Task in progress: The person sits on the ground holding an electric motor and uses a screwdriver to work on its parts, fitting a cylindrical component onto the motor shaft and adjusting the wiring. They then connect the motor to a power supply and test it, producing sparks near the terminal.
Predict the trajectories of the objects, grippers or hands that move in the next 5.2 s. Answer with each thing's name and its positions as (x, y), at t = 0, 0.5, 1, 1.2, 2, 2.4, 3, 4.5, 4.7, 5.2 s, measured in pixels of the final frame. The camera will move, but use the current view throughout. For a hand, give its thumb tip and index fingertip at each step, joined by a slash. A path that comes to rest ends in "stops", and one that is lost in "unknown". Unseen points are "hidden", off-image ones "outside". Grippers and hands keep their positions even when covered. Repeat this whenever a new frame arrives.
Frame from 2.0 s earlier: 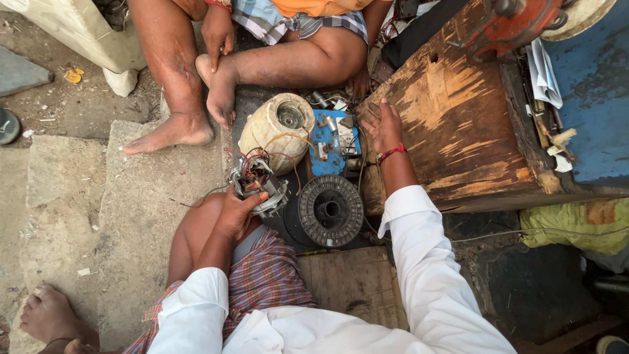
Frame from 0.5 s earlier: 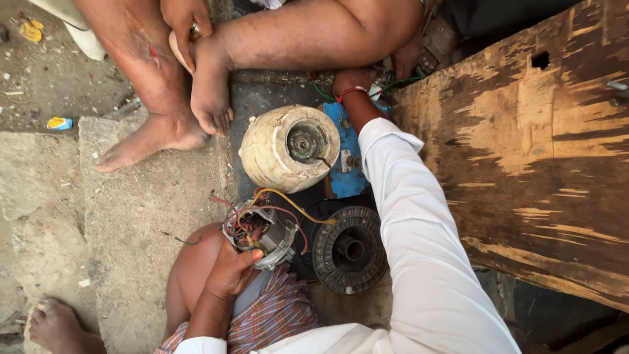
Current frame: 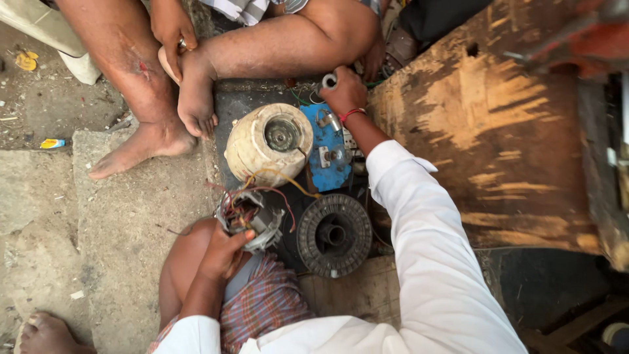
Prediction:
electric motor with loose wires: (250, 218) (262, 204) (277, 210) (280, 210) (279, 208) (277, 209) (275, 212) (238, 204) (240, 211) (236, 220)
hollow metal cylinder: (330, 82) (401, 154) (318, 231) (311, 230) (296, 228) (296, 225) (333, 192) (317, 219) (335, 231) (359, 232)
left hand: (252, 233)/(244, 203) (277, 219)/(254, 188) (285, 229)/(255, 192) (284, 228)/(262, 197) (284, 229)/(260, 198) (284, 228)/(260, 200) (281, 231)/(255, 198) (203, 206)/(244, 182) (199, 215)/(245, 187) (186, 229)/(239, 196)
right hand: (323, 87)/(334, 74) (413, 172)/(392, 153) (306, 253)/(306, 222) (299, 243)/(308, 219) (288, 233)/(307, 214) (292, 230)/(312, 210) (322, 201)/(335, 181) (308, 233)/(318, 200) (324, 241)/(346, 211) (339, 244)/(369, 219)

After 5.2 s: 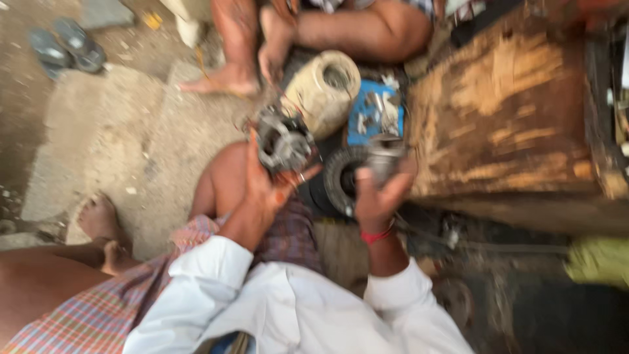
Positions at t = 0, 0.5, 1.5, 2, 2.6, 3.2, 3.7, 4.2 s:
electric motor with loose wires: (284, 140) (283, 139) (288, 138) (286, 146) (294, 156) (296, 156) (295, 154) (307, 160)
hollow metal cylinder: (383, 161) (379, 183) (310, 177) (357, 235) (349, 231) (320, 190) (350, 247) (355, 245)
left hand: (247, 129)/(290, 123) (249, 132)/(289, 124) (260, 125)/(290, 125) (268, 142)/(293, 140) (280, 147)/(301, 151) (281, 143)/(307, 148) (286, 152)/(296, 149) (309, 168)/(300, 149)
right hand: (364, 170)/(395, 150) (354, 185)/(382, 167) (301, 188)/(319, 168) (349, 244)/(362, 228) (340, 238)/(355, 223) (310, 197)/(327, 182) (341, 251)/(353, 238) (353, 253)/(362, 241)

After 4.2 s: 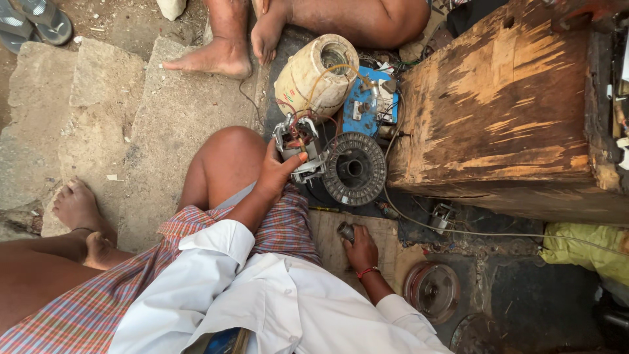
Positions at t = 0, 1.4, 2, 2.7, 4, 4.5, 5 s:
electric motor with loose wires: (301, 148) (269, 146) (272, 154) (294, 152) stops
yellow-handled screwdriver: (323, 208) (323, 208) (323, 208) (315, 207) (338, 183) (311, 164) (311, 155)
left hand: (303, 156)/(293, 136) (262, 151)/(264, 134) (271, 158)/(266, 143) (295, 160)/(286, 139) (304, 159)/(289, 140) stops
right hand: (344, 240)/(352, 228) (378, 238)/(381, 233) (324, 221)/(326, 218) (320, 210)/(322, 202) (346, 195)/(348, 181) (310, 171)/(312, 156) (311, 157)/(313, 149)

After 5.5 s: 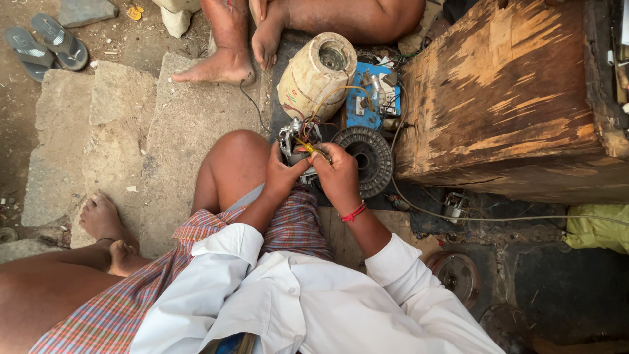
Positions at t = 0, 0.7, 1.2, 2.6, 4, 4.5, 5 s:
yellow-handled screwdriver: (311, 149) (310, 154) (310, 152) (313, 156) (326, 153) (325, 154) (335, 157)
right hand: (316, 153)/(314, 147) (310, 160)/(312, 151) (312, 158)/(313, 151) (312, 161)/(314, 154) (329, 160)/(331, 151) (325, 160)/(328, 151) (338, 167)/(341, 157)

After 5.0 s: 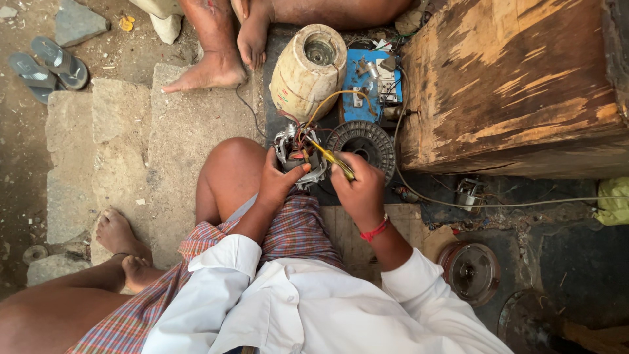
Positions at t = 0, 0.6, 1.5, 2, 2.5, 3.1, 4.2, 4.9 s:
yellow-handled screwdriver: (329, 156) (311, 160) (310, 157) (308, 157) (308, 160) (305, 162) (310, 159) (309, 155)
left hand: (308, 166)/(291, 144) (309, 164)/(294, 143) (310, 162)/(294, 142) (309, 163)/(293, 143) (302, 163)/(293, 143) (274, 140)/(292, 139) (275, 140)/(292, 139) (283, 141)/(292, 144)
right hand: (334, 166)/(336, 155) (314, 169)/(314, 158) (313, 161)/(313, 154) (312, 162)/(311, 156) (308, 165)/(309, 157) (303, 166)/(305, 159) (309, 164)/(311, 156) (310, 157)/(309, 153)

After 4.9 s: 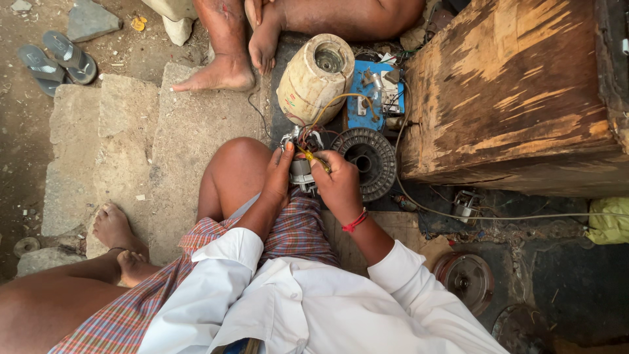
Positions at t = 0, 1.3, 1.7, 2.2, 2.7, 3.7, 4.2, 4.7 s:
yellow-handled screwdriver: (313, 159) (330, 173) (317, 163) (311, 160) (311, 157) (307, 154) (312, 150) (309, 157)
left hand: (288, 145)/(296, 148) (282, 141)/(294, 141) (285, 140)/(294, 142) (286, 142)/(296, 145) (288, 143)/(296, 145) (295, 151)/(293, 143) (307, 158)/(297, 141) (306, 159)/(298, 141)
right hand: (313, 161)/(313, 157) (337, 179)/(336, 171) (321, 171)/(323, 161) (309, 164)/(312, 155) (310, 158)/(311, 153) (308, 157)/(305, 156) (312, 154)/(311, 150) (306, 161)/(304, 153)

